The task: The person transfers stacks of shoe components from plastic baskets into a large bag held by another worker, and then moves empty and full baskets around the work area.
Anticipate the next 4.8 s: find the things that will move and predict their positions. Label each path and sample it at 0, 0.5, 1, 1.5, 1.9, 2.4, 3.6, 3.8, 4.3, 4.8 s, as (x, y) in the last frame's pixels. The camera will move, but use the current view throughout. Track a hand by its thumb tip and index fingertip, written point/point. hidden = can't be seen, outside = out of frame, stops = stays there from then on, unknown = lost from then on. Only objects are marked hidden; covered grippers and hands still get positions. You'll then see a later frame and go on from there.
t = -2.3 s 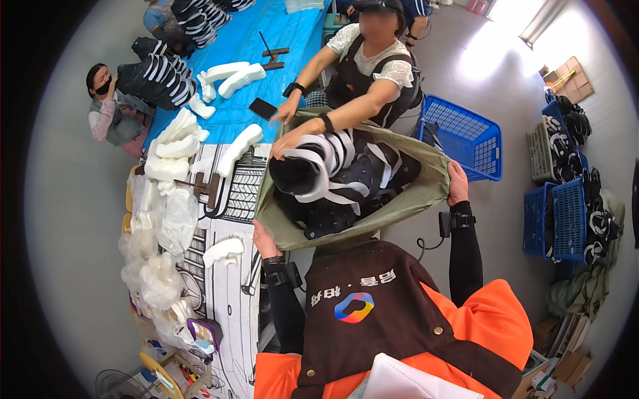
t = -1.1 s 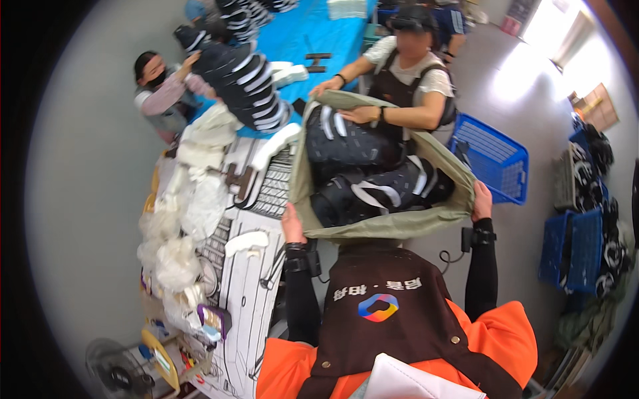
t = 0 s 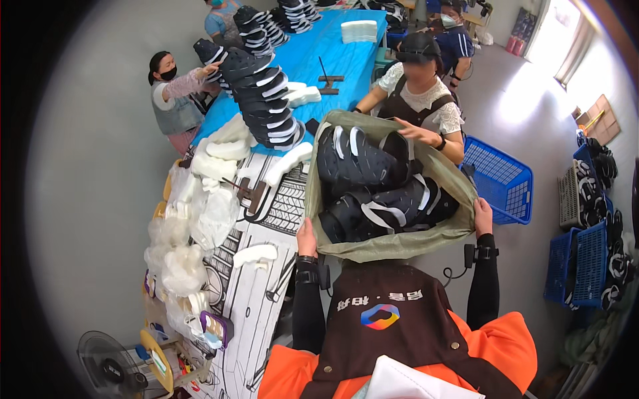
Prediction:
green woven sack of shoe uppers: (384, 188) (388, 189) (394, 194) (386, 192) (376, 188) (392, 186) (397, 180) (392, 186) (388, 184) (381, 190)
left hand: (306, 218)/(313, 219) (327, 206)/(313, 186) (345, 197)/(317, 175) (291, 207)/(291, 207) (287, 195)/(295, 189) (282, 200)/(294, 194) (400, 225)/(394, 216) (409, 255)/(406, 220) (389, 273)/(391, 268) (374, 179)/(372, 177)
right hand: (476, 199)/(471, 201) (470, 199)/(468, 199) (474, 201)/(471, 202) (480, 181)/(475, 180) (458, 170)/(466, 168) (490, 172)/(488, 175) (466, 165)/(461, 163) (447, 171)/(448, 168) (402, 124)/(404, 112) (384, 196)/(383, 189)

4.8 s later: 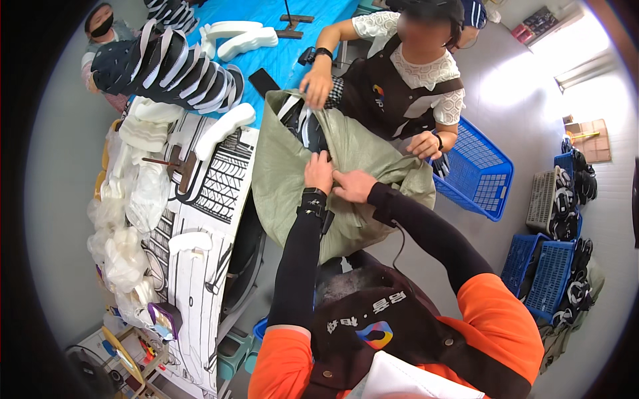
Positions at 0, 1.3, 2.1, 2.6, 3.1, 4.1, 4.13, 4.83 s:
green woven sack of shoe uppers: (334, 180) (343, 188) (331, 196) (333, 171) (344, 165) (353, 187) (350, 188) (379, 255)
left hand: (328, 163)/(325, 160) (304, 246)/(289, 217) (302, 261)/(300, 253) (291, 219)/(290, 210) (337, 187)/(335, 171) (342, 191)/(354, 173) (341, 200)/(356, 181) (371, 282)/(377, 271)
right hand: (337, 189)/(338, 179) (363, 219)/(363, 211) (381, 222)/(387, 215) (374, 151)/(369, 140) (338, 201)/(354, 174) (363, 205)/(365, 202) (363, 208)/(364, 205) (380, 288)/(383, 284)

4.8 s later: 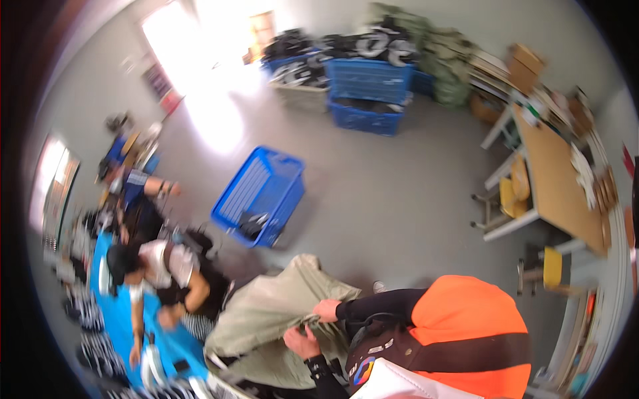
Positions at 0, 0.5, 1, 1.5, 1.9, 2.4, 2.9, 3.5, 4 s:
green woven sack of shoe uppers: (282, 324) (293, 306) (279, 316) (283, 319) (282, 320) (284, 320) (282, 320) (302, 310) (353, 285)
left hand: (309, 330)/(295, 327) (309, 331)/(295, 325) (287, 323)/(287, 320) (284, 312)/(283, 316) (281, 312)/(281, 319) (284, 311)/(283, 318) (283, 312)/(283, 318) (306, 299)/(309, 306) (364, 271)/(358, 276)
right hand: (320, 320)/(319, 316) (321, 316)/(322, 310) (315, 322)/(321, 311) (327, 315)/(323, 302) (323, 314)/(322, 305) (325, 314)/(324, 306) (324, 314)/(323, 305) (353, 298)/(350, 295) (403, 266)/(398, 263)

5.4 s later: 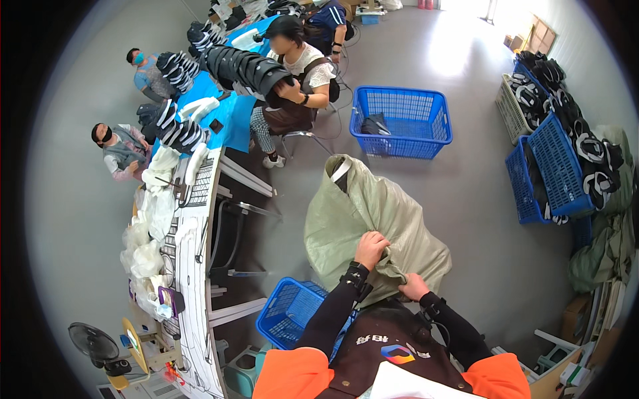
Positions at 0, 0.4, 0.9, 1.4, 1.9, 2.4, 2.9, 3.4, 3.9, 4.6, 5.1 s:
green woven sack of shoe uppers: (371, 231) (369, 235) (415, 244) (534, 285) (586, 275) (588, 271) (598, 241) (584, 241) (614, 236) (614, 236) hidden
left hand: (384, 246)/(388, 243) (392, 238)/(395, 237) (466, 254)/(469, 252) (571, 287)/(572, 284) (609, 273)/(611, 272) (612, 269)/(614, 268) (622, 239)/(623, 239) unknown
right hand: (400, 286)/(400, 280) (404, 285)/(401, 279) (478, 304)/(476, 299) (571, 319)/(572, 314) (604, 292)/(605, 291) (610, 288)/(610, 287) (622, 256)/(621, 254) (605, 241)/(604, 242) unknown

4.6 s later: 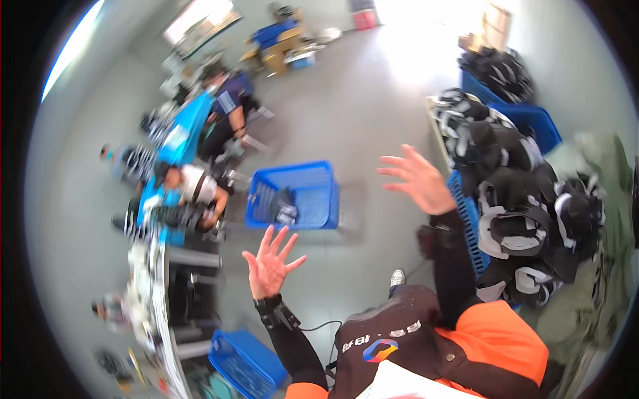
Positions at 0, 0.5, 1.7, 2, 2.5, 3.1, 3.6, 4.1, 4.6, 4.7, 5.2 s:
cream basket full of shoe uppers: (451, 125) (451, 125) (452, 140) (447, 147) (420, 152) stops
light blue basket with a few shoe uppers: (527, 127) (527, 127) (527, 127) (527, 127) (527, 127) (519, 120) (520, 127) (522, 119) (515, 95) (512, 86) (461, 69)
left hand: (242, 253)/(272, 227) (304, 79)/(316, 80) (457, 95)/(462, 99) (454, 99)/(454, 101) (473, 102)/(476, 102) (511, 111)/(513, 105) (511, 107)/(508, 103) (502, 102)/(504, 106) (509, 76)/(509, 79) (504, 68)/(504, 72) (455, 46)/(459, 52)
right hand: (415, 151)/(394, 148) (396, 84)/(392, 85) (423, 121)/(416, 126) (414, 126)/(408, 130) (427, 114)/(425, 118) (493, 131)/(492, 137) (494, 138)/(492, 138) (500, 121)/(495, 122) (495, 96)/(493, 102) (487, 84)/(487, 90) (406, 43)/(405, 52)

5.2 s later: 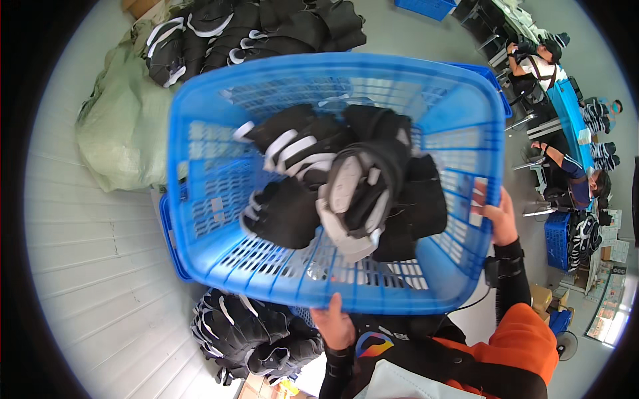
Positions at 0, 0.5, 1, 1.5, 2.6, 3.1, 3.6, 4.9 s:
light blue basket with a few shoe uppers: (334, 185) (364, 164) (362, 155) (376, 153) (376, 153) (376, 153) (376, 153) hidden
empty blue basket with tan label: (174, 234) (174, 234) (174, 234) (212, 220) (159, 242) (97, 215) hidden (492, 1)
left hand: (339, 296)/(325, 283) (376, 233)/(366, 225) (381, 241)/(374, 234) (261, 249)/(250, 259) (188, 303)/(186, 299) (117, 389)/(107, 379) unknown
right hand: (483, 208)/(477, 179) (463, 178)/(465, 176) (469, 173)/(474, 177) (472, 192)/(467, 193) (255, 214)/(254, 206) (175, 259)/(161, 218) (629, 194)/(633, 161) (555, 60)/(550, 62)

